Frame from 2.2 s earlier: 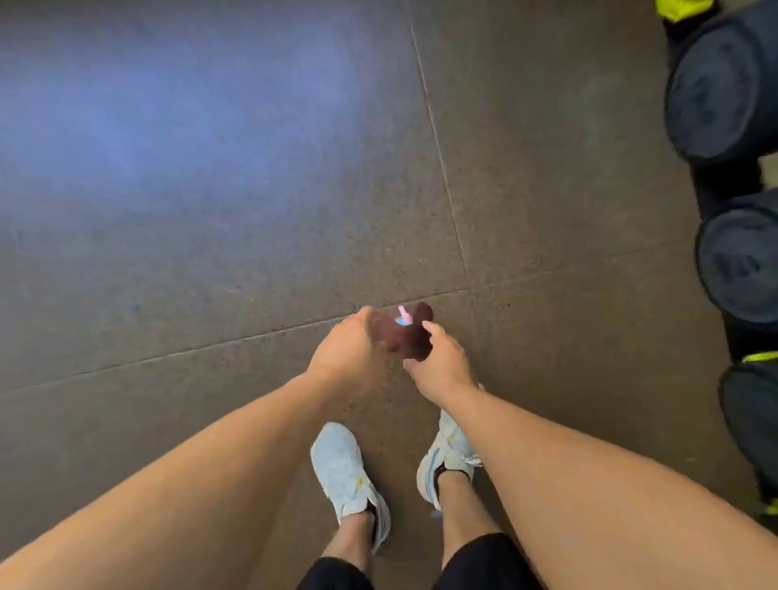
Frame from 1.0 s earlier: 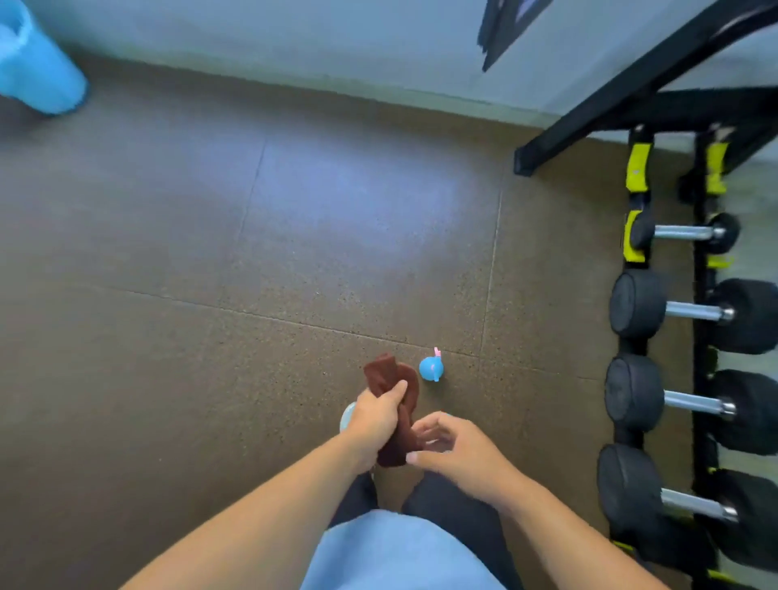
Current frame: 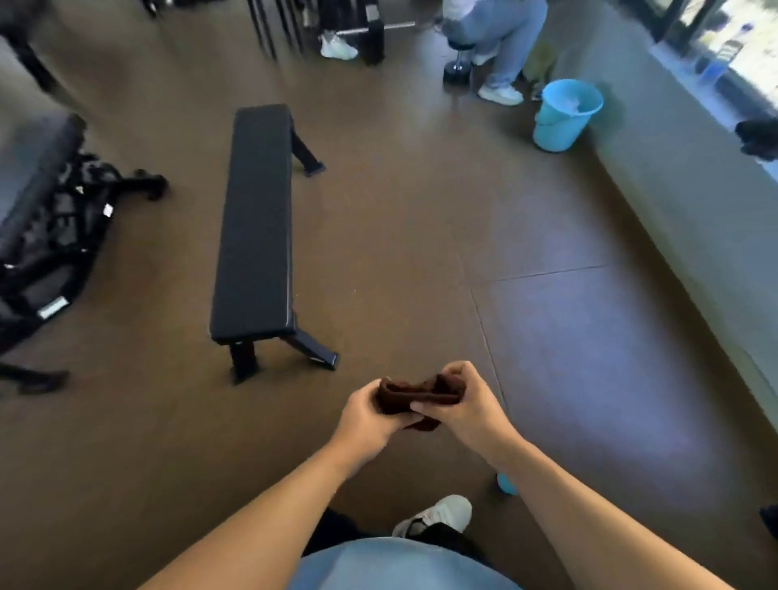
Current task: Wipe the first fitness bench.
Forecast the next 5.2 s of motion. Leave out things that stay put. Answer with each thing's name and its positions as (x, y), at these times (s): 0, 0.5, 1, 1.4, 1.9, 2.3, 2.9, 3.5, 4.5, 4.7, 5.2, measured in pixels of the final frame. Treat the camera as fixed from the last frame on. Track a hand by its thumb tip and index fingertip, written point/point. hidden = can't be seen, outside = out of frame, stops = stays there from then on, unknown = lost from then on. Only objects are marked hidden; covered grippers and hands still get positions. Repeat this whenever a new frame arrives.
brown towel: (422, 397) (238, 441) (184, 383) (181, 285) (166, 277) (208, 271) (241, 297) (229, 282) (248, 308) (220, 319) (227, 314)
left hand: (418, 419)/(407, 400) (240, 438)/(225, 432) (170, 349)/(166, 347) (186, 353)/(220, 374) (123, 288)/(139, 287) (182, 271)/(191, 267) (199, 319)/(198, 318) (218, 315)/(212, 325) (225, 338)/(220, 357) (251, 342)/(245, 360) (247, 323)/(240, 341)
right hand: (413, 407)/(435, 382) (267, 428)/(254, 423) (186, 363)/(196, 363) (176, 262)/(179, 273) (186, 238)/(189, 243) (224, 247)/(237, 246) (234, 307)/(239, 293) (221, 299)/(216, 286) (261, 318)/(240, 325) (222, 335)/(203, 335) (232, 330)/(212, 329)

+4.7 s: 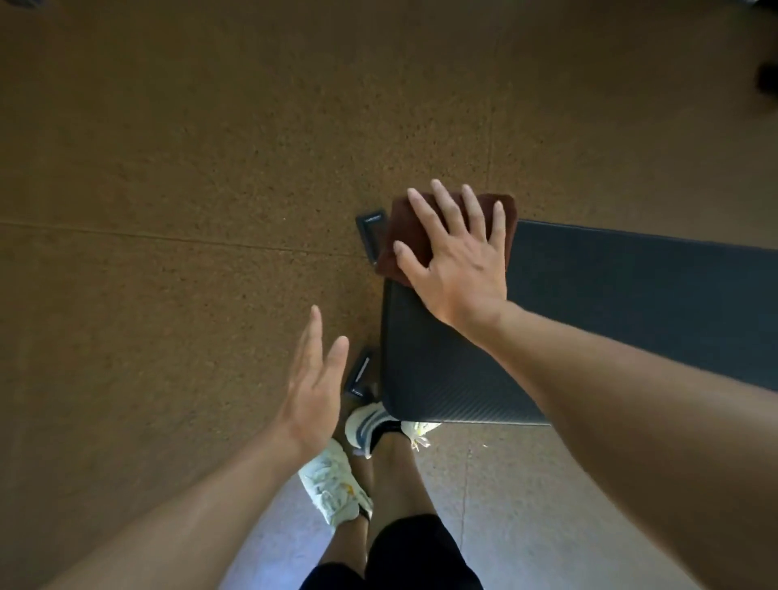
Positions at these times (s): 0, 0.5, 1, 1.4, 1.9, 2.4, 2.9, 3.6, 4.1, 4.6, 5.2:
brown towel: (447, 241) (454, 262) (502, 364) (560, 330) (629, 264) (635, 257) (654, 342) (694, 404) (732, 369) (752, 292) outside
left hand: (345, 337)/(318, 301) (397, 345)/(364, 298) (444, 328)/(424, 283) (475, 353)/(486, 281) (559, 326)/(526, 279) (573, 342)/(534, 283) (573, 334)/(531, 281) (615, 415)/(593, 357) (654, 398)/(661, 334) (707, 394)/(683, 314) (718, 397)/(714, 278)
right hand: (400, 244)/(414, 193) (404, 273)/(421, 220) (456, 381)/(469, 328) (524, 356)/(536, 305) (600, 267)/(608, 219) (596, 272)/(613, 219) (616, 362)/(620, 308) (645, 428)/(651, 377) (690, 386)/(697, 339) (719, 305)/(726, 258) (760, 307)/(756, 258)

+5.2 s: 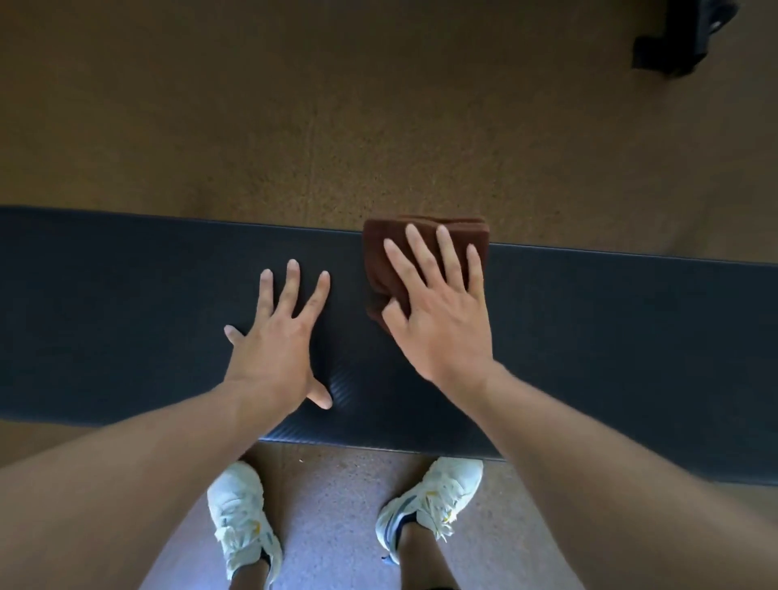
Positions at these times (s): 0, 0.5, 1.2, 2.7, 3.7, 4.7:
brown towel: (427, 275) (453, 257) (313, 292) (604, 398) (543, 304) (724, 370)
left hand: (334, 406)/(322, 268) (335, 405)/(320, 267) (255, 503)/(201, 450) (506, 439)/(473, 323) (449, 487)/(398, 430) (668, 435)/(653, 363)
right hand: (390, 301)/(394, 244) (412, 268)/(424, 214) (261, 320)/(279, 258) (591, 455)/(575, 386) (489, 317)/(513, 262) (682, 403)/(684, 347)

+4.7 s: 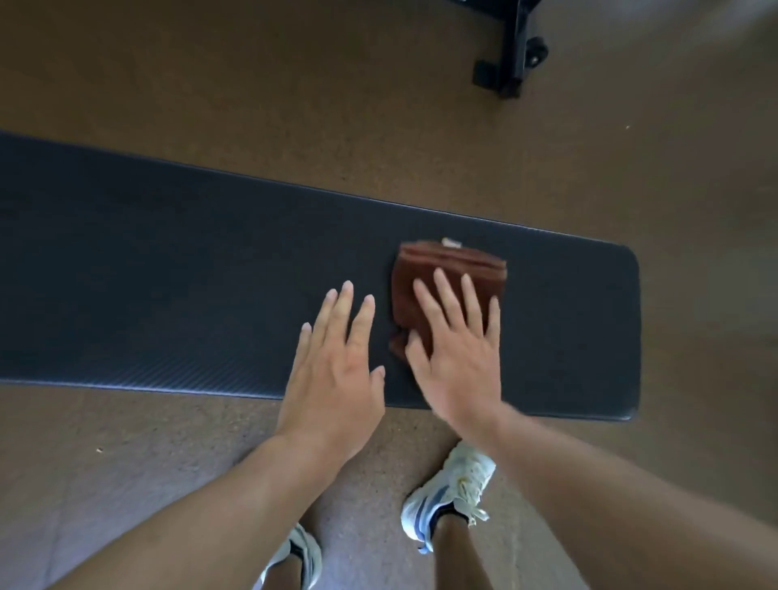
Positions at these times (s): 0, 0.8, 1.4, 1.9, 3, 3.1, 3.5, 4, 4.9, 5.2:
brown towel: (447, 304) (519, 372) (564, 388) (617, 282) (650, 360) (637, 359) (658, 350) outside (598, 315) (537, 283)
left hand: (380, 356)/(363, 285) (464, 327)/(444, 278) (493, 367)/(436, 284) (493, 367)/(436, 279) (666, 316)/(657, 339) (650, 298)/(655, 337) (564, 321)/(565, 304) (559, 337)/(541, 300) (500, 386)/(462, 251) (498, 377)/(459, 248)
right hand: (414, 335)/(421, 286) (497, 409)/(494, 355) (547, 438)/(547, 379) (594, 307)/(609, 261) (653, 379)/(615, 361) (661, 371)/(623, 353) outside/(745, 329) (770, 314)/(749, 280) (604, 302)/(618, 273) (513, 261)/(540, 239)

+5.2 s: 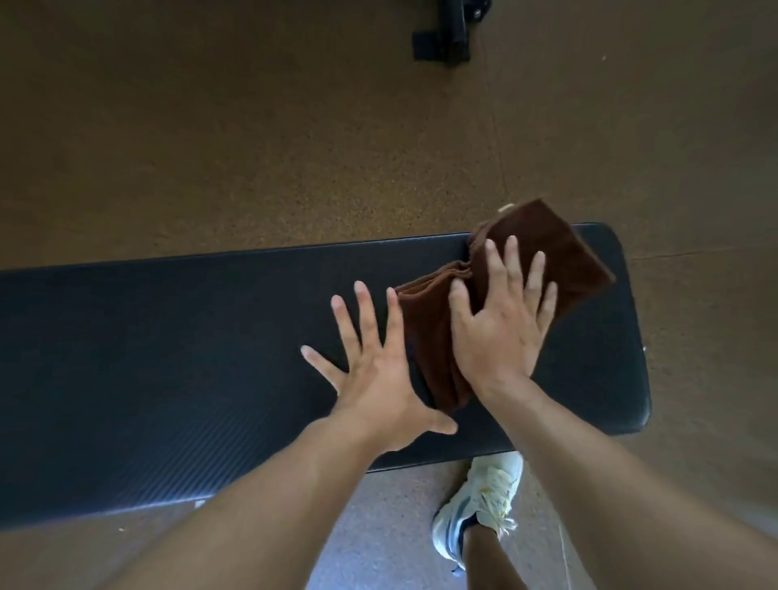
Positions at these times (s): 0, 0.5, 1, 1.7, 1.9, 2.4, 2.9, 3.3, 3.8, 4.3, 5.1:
brown towel: (496, 298) (235, 347) (583, 366) (559, 374) (426, 335) (232, 332) (586, 341) (594, 397) (294, 370) (25, 379) (420, 372)
left hand: (462, 425)/(391, 284) (218, 433)/(162, 311) (440, 417)/(452, 286) (428, 407)/(437, 322) (261, 403)/(259, 340) (191, 420)/(178, 335) (431, 422)/(430, 291) (428, 423)/(429, 301) (75, 467)/(53, 383) outside (155, 437)/(154, 309)
right hand: (461, 280)/(492, 243) (205, 341)/(214, 296) (601, 350)/(621, 319) (552, 338)/(595, 320) (387, 294)/(432, 269) (211, 316)/(211, 276) (594, 322)/(604, 288) (562, 397)/(587, 366) (258, 373)/(262, 333) outside/(2, 320) (374, 368)/(433, 323)

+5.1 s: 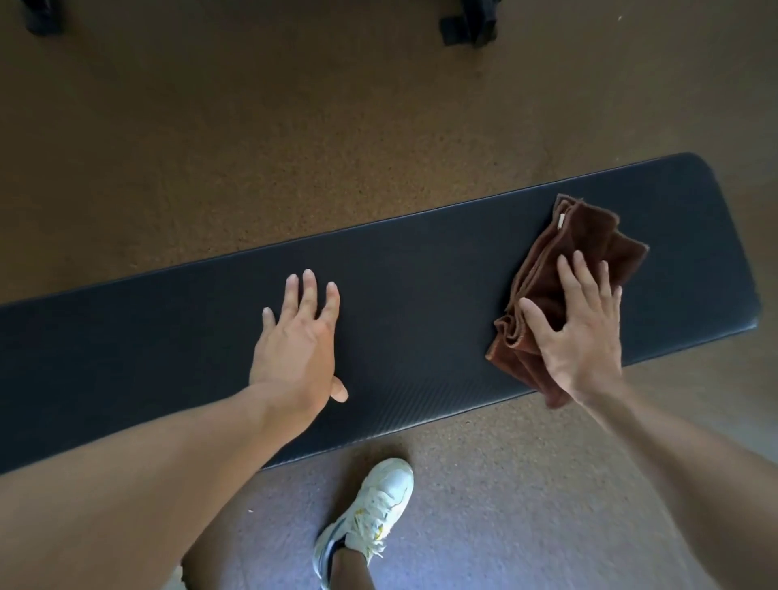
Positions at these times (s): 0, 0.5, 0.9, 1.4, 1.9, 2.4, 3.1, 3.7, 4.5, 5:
brown towel: (565, 298) (319, 359) outside (141, 329) (469, 318) (246, 398) outside (92, 350) outside outside
left hand: (345, 387)/(328, 276) (224, 405)/(203, 330) outside (77, 420)/(28, 345) (212, 425)/(166, 323) (57, 453)/(22, 379) outside outside outside outside
right hand: (528, 300)/(563, 258) (273, 391)/(314, 336) outside (101, 316)/(119, 268) (447, 310)/(479, 281) (211, 384)/(251, 348) outside (56, 333)/(73, 287) outside outside

